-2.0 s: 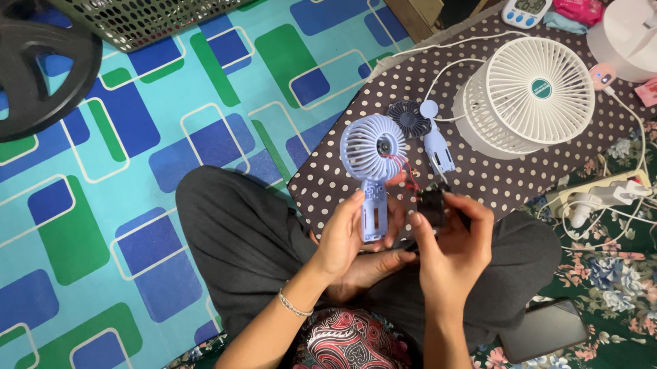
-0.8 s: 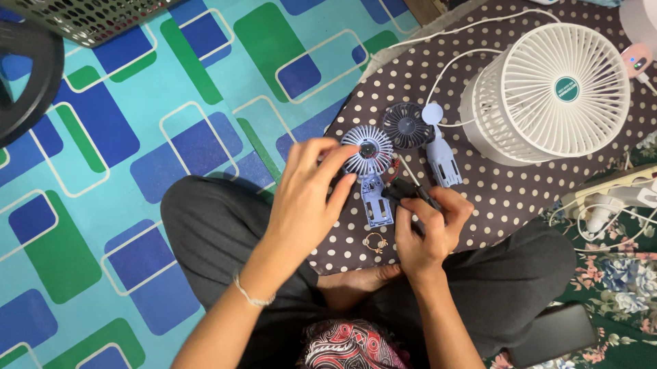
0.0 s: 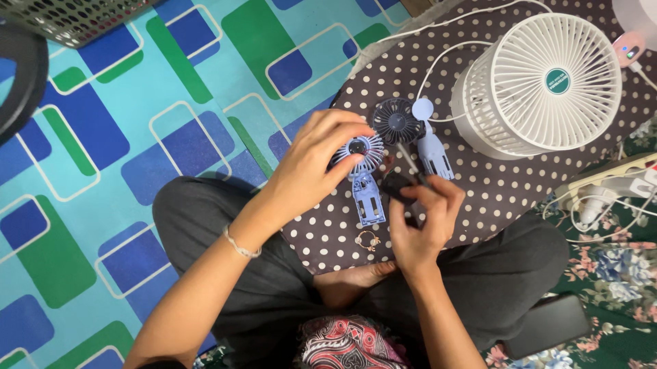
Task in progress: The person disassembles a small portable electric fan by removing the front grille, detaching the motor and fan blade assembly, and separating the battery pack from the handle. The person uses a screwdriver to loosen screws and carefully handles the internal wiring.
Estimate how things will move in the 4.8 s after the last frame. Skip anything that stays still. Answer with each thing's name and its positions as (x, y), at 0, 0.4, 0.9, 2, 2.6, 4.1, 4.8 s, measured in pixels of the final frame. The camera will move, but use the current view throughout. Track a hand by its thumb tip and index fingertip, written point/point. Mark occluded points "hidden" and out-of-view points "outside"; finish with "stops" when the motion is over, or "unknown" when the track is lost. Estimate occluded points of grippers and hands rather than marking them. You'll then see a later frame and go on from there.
light blue handheld fan body: (361, 174) (365, 167) stops
black battery pack: (397, 187) (396, 191) (377, 201) (389, 205) (387, 211) (384, 209) (383, 204)
black-handled screwdriver: (419, 176) (409, 180) (390, 192) (407, 189) (404, 199) (401, 200) (398, 194)
left hand: (360, 161)/(366, 137) (340, 226)/(339, 206) (365, 205)/(368, 188) (352, 195)/(351, 180) (356, 194)/(358, 176) (366, 194)/(373, 179) (362, 192)/(369, 178)
right hand: (400, 195)/(411, 190) (395, 201)/(406, 194) (379, 219)/(384, 204) (384, 218)/(408, 202) (382, 221)/(403, 211) (377, 220)/(400, 214) (376, 215)/(399, 209)

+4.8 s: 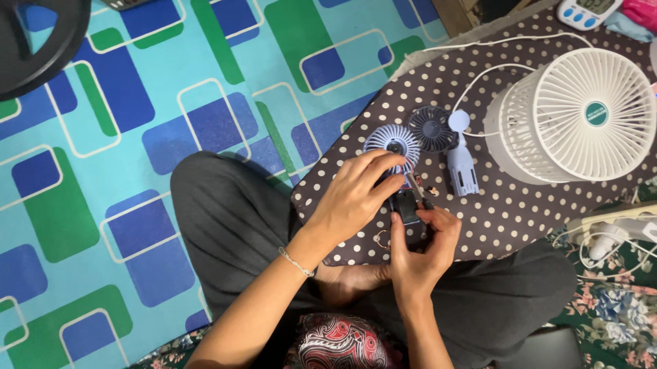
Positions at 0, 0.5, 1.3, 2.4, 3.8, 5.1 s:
black-handled screwdriver: (422, 200) (421, 201) (450, 222) (417, 175) stops
left hand: (387, 192)/(397, 179) (388, 194)/(397, 180) (382, 192)/(399, 180) (406, 232)/(393, 191) (407, 232)/(398, 195) (408, 230)/(402, 196)
right hand: (395, 217)/(421, 214) (391, 220)/(419, 213) (451, 230)/(459, 222) (412, 193)/(421, 181) (418, 190)/(424, 179) (417, 197)/(417, 184)

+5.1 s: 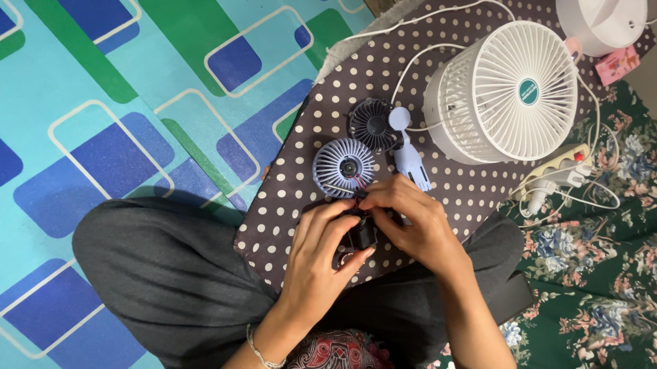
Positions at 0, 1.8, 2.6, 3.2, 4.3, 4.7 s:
light blue handheld fan body: (348, 184) (353, 194) (353, 194) (355, 195) (353, 192) (355, 198)
black battery pack: (361, 232) (386, 224) (358, 238) (375, 245) (376, 239) (378, 240)
black-handled screwdriver: (368, 189) (403, 206) (374, 221) (394, 229) (394, 227) (402, 228)
left hand: (368, 249)/(354, 218) outside (305, 259)/(305, 244) (353, 226)/(356, 212) (352, 225)/(351, 209) (358, 249)/(354, 221)
right hand: (370, 210)/(368, 200) (386, 236)/(406, 214) (359, 251)/(376, 228) (373, 254)/(397, 240) (373, 249)/(399, 239) (380, 249)/(409, 239)

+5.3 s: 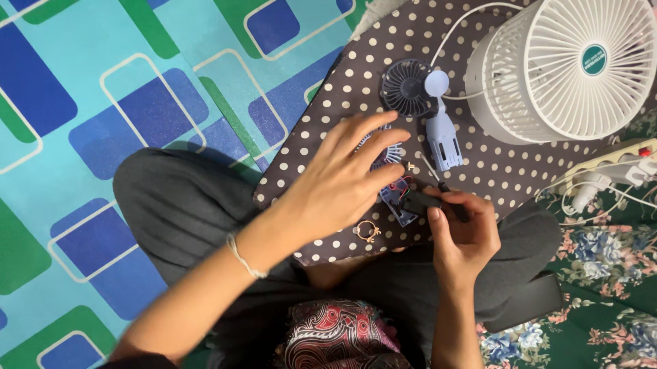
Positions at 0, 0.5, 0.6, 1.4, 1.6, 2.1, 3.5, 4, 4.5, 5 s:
light blue handheld fan body: (386, 172) (389, 184) (389, 184) (391, 185) (391, 186) (373, 162) (374, 162) (372, 162) (375, 162) (369, 166)
black battery pack: (420, 202) (433, 207) (435, 207) (448, 202) (444, 201) (436, 200) (439, 201) (438, 201) (440, 201) (451, 208)
black-handled screwdriver: (445, 190) (442, 188) (442, 188) (441, 186) (439, 186) (438, 186) (436, 187) (437, 185) (434, 185) (445, 173)
left hand: (378, 189)/(393, 173) (390, 181)/(402, 169) (391, 182)/(401, 170) (384, 181)/(398, 169) (381, 182)/(393, 173) (383, 185)/(391, 174) (379, 185)/(385, 176) (381, 185)/(387, 173) (379, 185)/(386, 176) (373, 183)/(386, 175)
right hand: (433, 208)/(450, 197) (429, 207)/(446, 195) (430, 207)/(447, 195) (427, 206)/(444, 194) (426, 207)/(443, 193) (425, 207)/(443, 194) (423, 208)/(440, 195) (424, 208)/(441, 193) (420, 207)/(438, 191) (442, 188)/(447, 180)

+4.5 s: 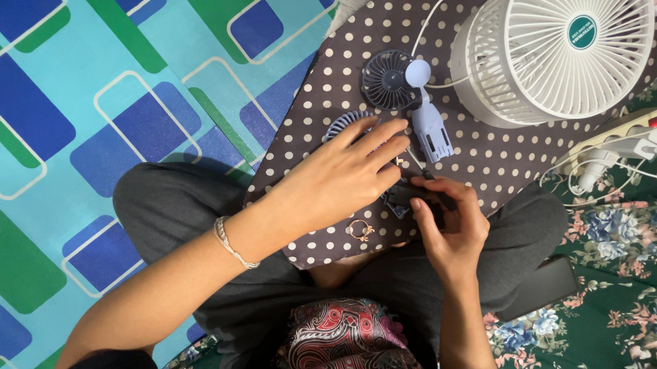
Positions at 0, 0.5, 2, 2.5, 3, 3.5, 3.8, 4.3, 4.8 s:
light blue handheld fan body: (365, 158) (360, 163) (340, 188) (345, 184) (345, 186) (345, 187) (349, 187) (353, 188) (356, 192)
black battery pack: (409, 194) (377, 149) stops
black-handled screwdriver: (429, 177) (440, 165) (418, 149) stops
small rose-gold button piece: (398, 161) (398, 161) (388, 208) (395, 203) (409, 219) (388, 212) (377, 212) (382, 202) (382, 202)
left hand: (369, 181)/(376, 171) (363, 180)/(375, 170) (366, 174)/(355, 187) (367, 168)/(362, 183) (365, 171)/(364, 184) (368, 175)/(367, 185) (371, 173)/(366, 184) (373, 171)/(367, 186) (376, 173)/(365, 188)
right hand: (416, 200)/(433, 184) (437, 180)/(440, 171) (388, 210)/(397, 203) (398, 206)/(398, 197) (407, 220)/(428, 204) (388, 215)/(399, 206) (381, 211)/(390, 208) (394, 201)/(415, 195) (394, 197)/(411, 186)

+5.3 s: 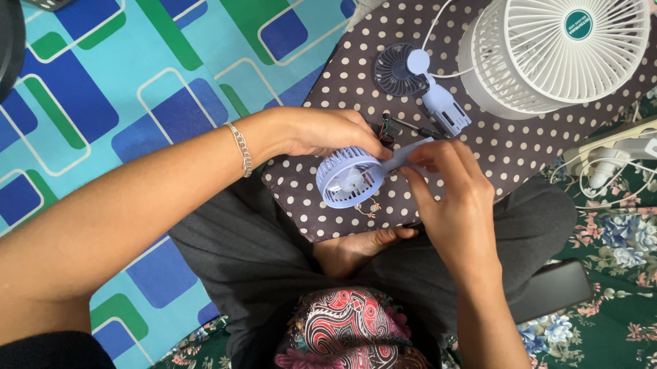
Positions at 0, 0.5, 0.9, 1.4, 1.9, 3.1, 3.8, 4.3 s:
light blue handheld fan body: (368, 172) (369, 169) (367, 169) (364, 171) (360, 176) (358, 155) (361, 158) (359, 161)
left hand: (386, 154)/(376, 169) (388, 149)/(381, 166) (386, 148)/(377, 164) (382, 159)/(370, 164) (376, 169)/(366, 158) (356, 171)/(361, 149) (353, 175)/(359, 141) (350, 178)/(364, 144)
right hand: (407, 170)/(418, 156) (404, 177)/(407, 163) (402, 173)/(407, 150) (397, 177)/(396, 151) (387, 174)/(394, 160) (379, 176)/(373, 159) (381, 175)/(373, 157) (432, 141)/(428, 127)

